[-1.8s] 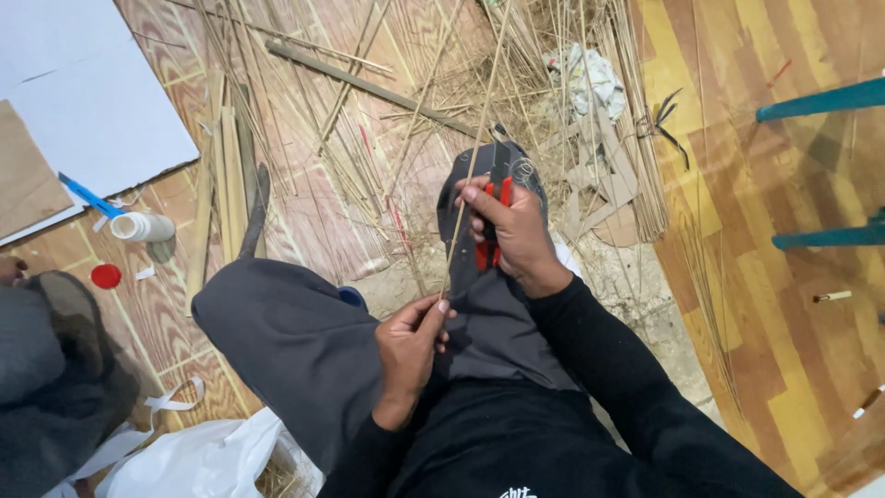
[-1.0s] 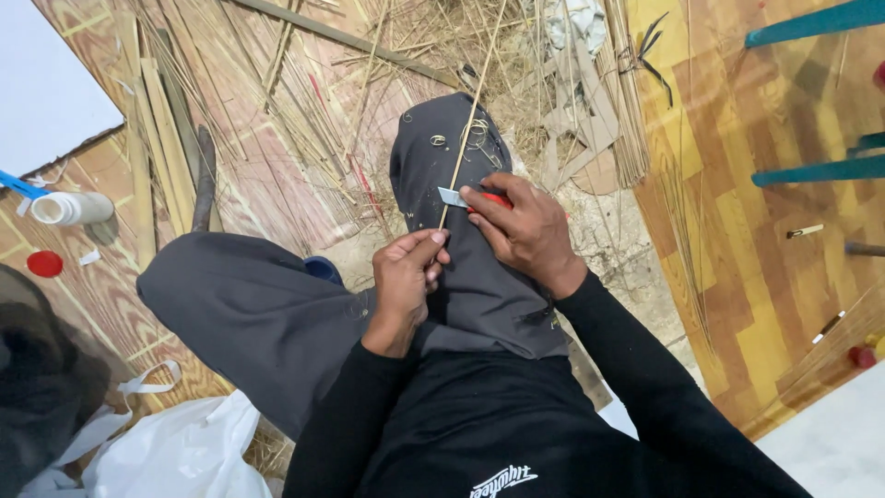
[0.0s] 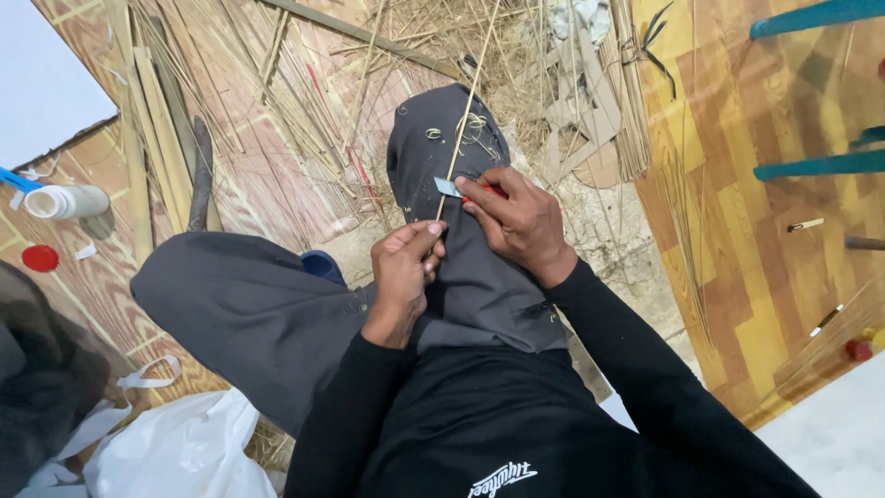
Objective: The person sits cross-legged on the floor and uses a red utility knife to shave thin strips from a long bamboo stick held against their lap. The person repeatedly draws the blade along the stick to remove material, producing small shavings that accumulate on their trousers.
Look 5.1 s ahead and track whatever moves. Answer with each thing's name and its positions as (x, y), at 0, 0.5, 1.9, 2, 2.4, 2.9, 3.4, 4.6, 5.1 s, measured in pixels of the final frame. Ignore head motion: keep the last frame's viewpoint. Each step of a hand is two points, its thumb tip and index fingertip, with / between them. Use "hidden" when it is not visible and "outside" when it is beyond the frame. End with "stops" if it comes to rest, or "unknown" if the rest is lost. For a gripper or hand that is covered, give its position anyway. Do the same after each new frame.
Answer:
long thin bamboo stick: (480, 66) (471, 105) (452, 164) (450, 167) (451, 172) (435, 217) (413, 275) (367, 270) (417, 203)
red utility knife: (488, 195) (486, 202) (485, 205) (484, 205) (487, 208) (485, 204) (483, 203) (480, 228) (455, 207)
left hand: (436, 224)/(443, 220) (424, 268)/(430, 265) (391, 341)/(400, 339) (390, 346)/(400, 342) (395, 350)/(404, 348) (364, 421)/(376, 420) (345, 471)/(357, 471) (364, 331)/(368, 320) (394, 316)/(396, 308)
right hand: (468, 202)/(457, 183) (469, 203)/(460, 184) (466, 204)/(459, 183) (465, 204)/(459, 183) (468, 207)/(462, 184) (470, 200)/(464, 177) (469, 200)/(463, 178) (441, 207)/(434, 201) (416, 185)/(413, 177)

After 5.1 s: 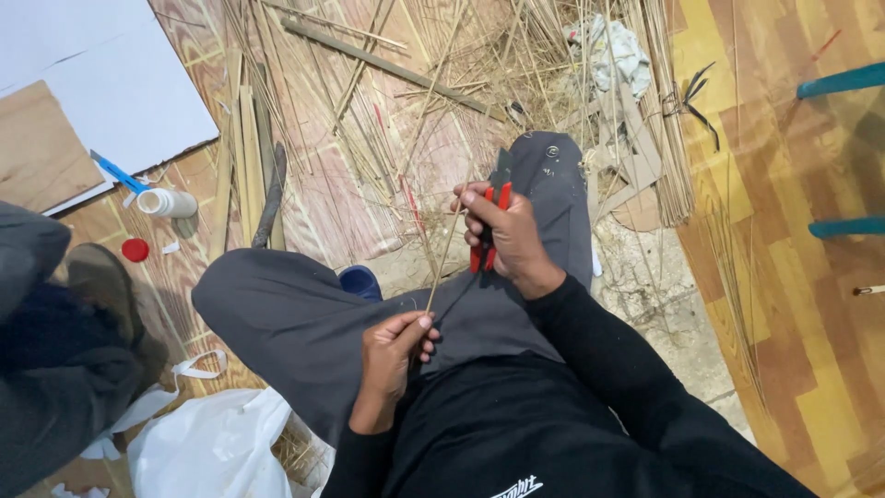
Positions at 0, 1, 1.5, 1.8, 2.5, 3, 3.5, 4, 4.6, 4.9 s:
long thin bamboo stick: (458, 212) (530, 148) (536, 146) (507, 125) (545, 105) (537, 105) (536, 109) (525, 153) (454, 199) (505, 115)
red utility knife: (492, 214) (541, 198) (543, 203) (509, 231) (534, 238) (526, 237) (526, 231) (527, 235) (535, 230) (527, 243)
left hand: (427, 318)/(430, 312) (467, 273)/(473, 271) (480, 264)/(482, 256) (467, 258)/(466, 251) (497, 237)/(500, 237) (488, 242)/(491, 240) (486, 244)/(489, 237) (458, 299)/(462, 289) (406, 369)/(413, 364) (462, 259)/(467, 255)
right hand: (459, 192)/(457, 186) (514, 173)/(515, 171) (519, 179)/(515, 174) (473, 218)/(474, 211) (519, 248)/(510, 230) (510, 245)/(500, 229) (509, 241)/(501, 223) (512, 236)/(504, 220) (523, 226)/(519, 207) (511, 240)/(504, 222)

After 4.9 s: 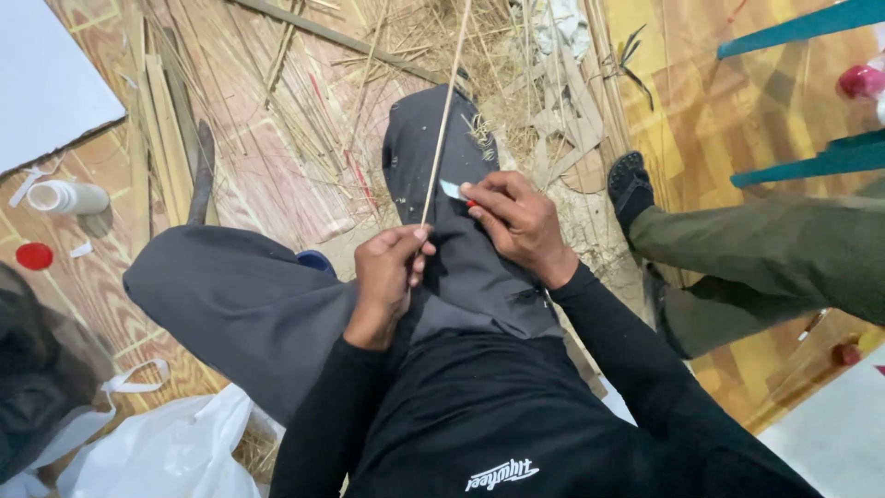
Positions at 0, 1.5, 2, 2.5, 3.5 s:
red utility knife: (487, 208) (478, 194) (479, 198) (486, 201) (481, 188)
left hand: (422, 231)/(426, 227) (433, 223)/(440, 218) (433, 220)/(441, 217) (434, 218)/(444, 216) (434, 229)/(441, 224)

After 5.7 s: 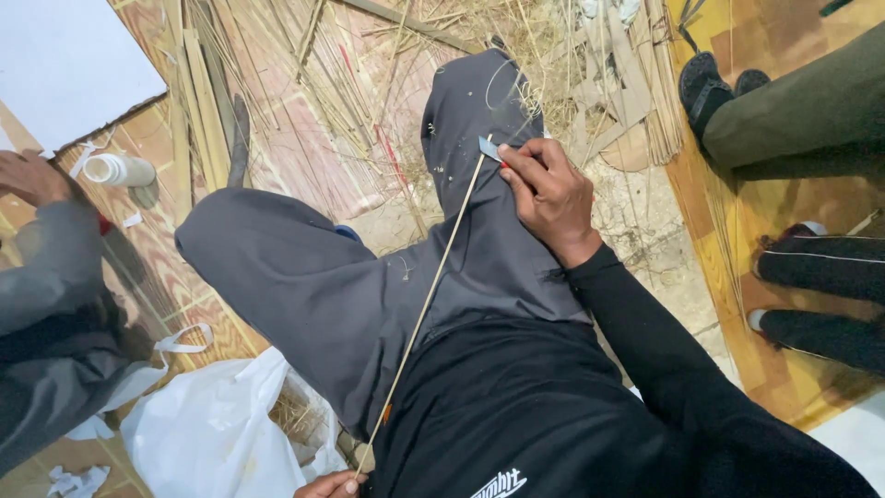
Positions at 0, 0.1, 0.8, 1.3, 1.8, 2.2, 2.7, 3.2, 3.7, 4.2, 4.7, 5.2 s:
long thin bamboo stick: hidden hidden (488, 96) (529, 111) (535, 103) (543, 102) (527, 141) (510, 61) (494, 68) (484, 76) (480, 72) (473, 69)
red utility knife: (520, 170) (530, 158) (531, 200) (540, 164) (543, 152) (570, 121) (624, 59) (520, 144) (515, 139) (505, 148) (498, 172) (493, 185)
right hand: (508, 167)/(503, 146) (513, 159)/(511, 140) (496, 181)/(487, 172) (506, 133)/(500, 127) (510, 129)/(507, 125) (539, 97)/(539, 89) (612, 12)/(599, 9) (484, 124)/(484, 117) (471, 130)/(472, 123) (463, 140)/(466, 132) (456, 171)/(455, 159) (455, 179)/(455, 171)

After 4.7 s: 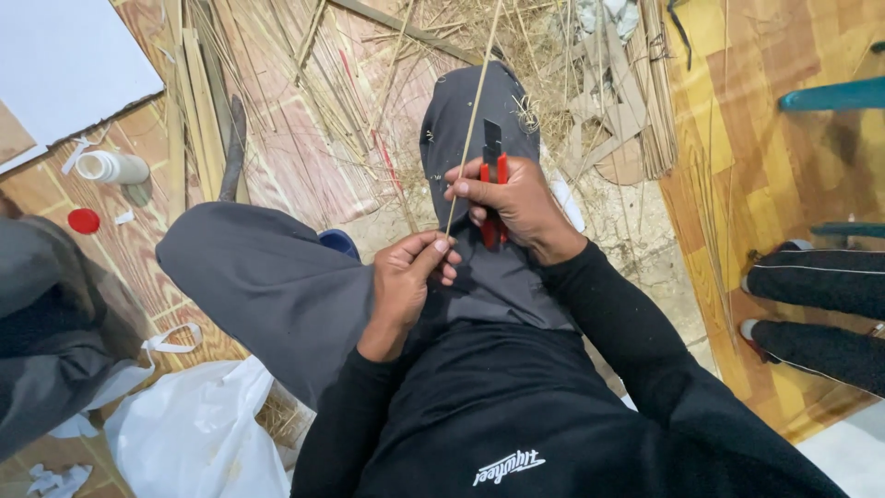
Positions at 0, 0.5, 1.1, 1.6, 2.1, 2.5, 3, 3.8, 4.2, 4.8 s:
long thin bamboo stick: (480, 89) (472, 86) (502, 123) (522, 104) (512, 68) (508, 55) (505, 88) (520, 56) stops
red utility knife: (494, 188) (488, 201) (519, 186) (534, 184) (518, 197) (512, 188) (534, 181) (511, 183) stops
left hand: (444, 241)/(451, 239) (443, 246)/(452, 245) (472, 233)/(477, 228) (476, 224)/(477, 220) (465, 203)/(467, 201) (465, 192)/(467, 188) (474, 189)/(475, 189) (465, 191)/(469, 194) (462, 190)/(466, 196) (458, 201)/(462, 202)
right hand: (452, 186)/(452, 173) (451, 194)/(452, 185) (487, 176)/(479, 170) (513, 164)/(498, 159) (507, 202)/(502, 179) (494, 196)/(486, 175) (513, 179)/(513, 154) (496, 188)/(489, 167) stops

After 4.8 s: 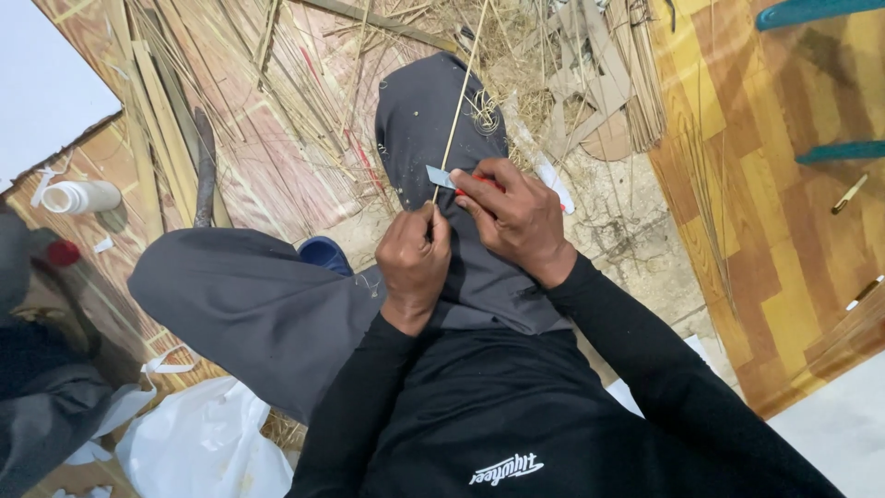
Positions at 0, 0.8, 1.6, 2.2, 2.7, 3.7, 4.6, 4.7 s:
long thin bamboo stick: (473, 53) (472, 62) (463, 97) (447, 163) (475, 60) (447, 152) (455, 64) (454, 65)
left hand: (429, 209)/(433, 210) (424, 215)/(429, 220) (407, 268)/(410, 270) (382, 342)/(384, 345) (417, 222)/(423, 220) (382, 328)/(384, 330) (418, 220)/(422, 216) (416, 223)/(420, 217)

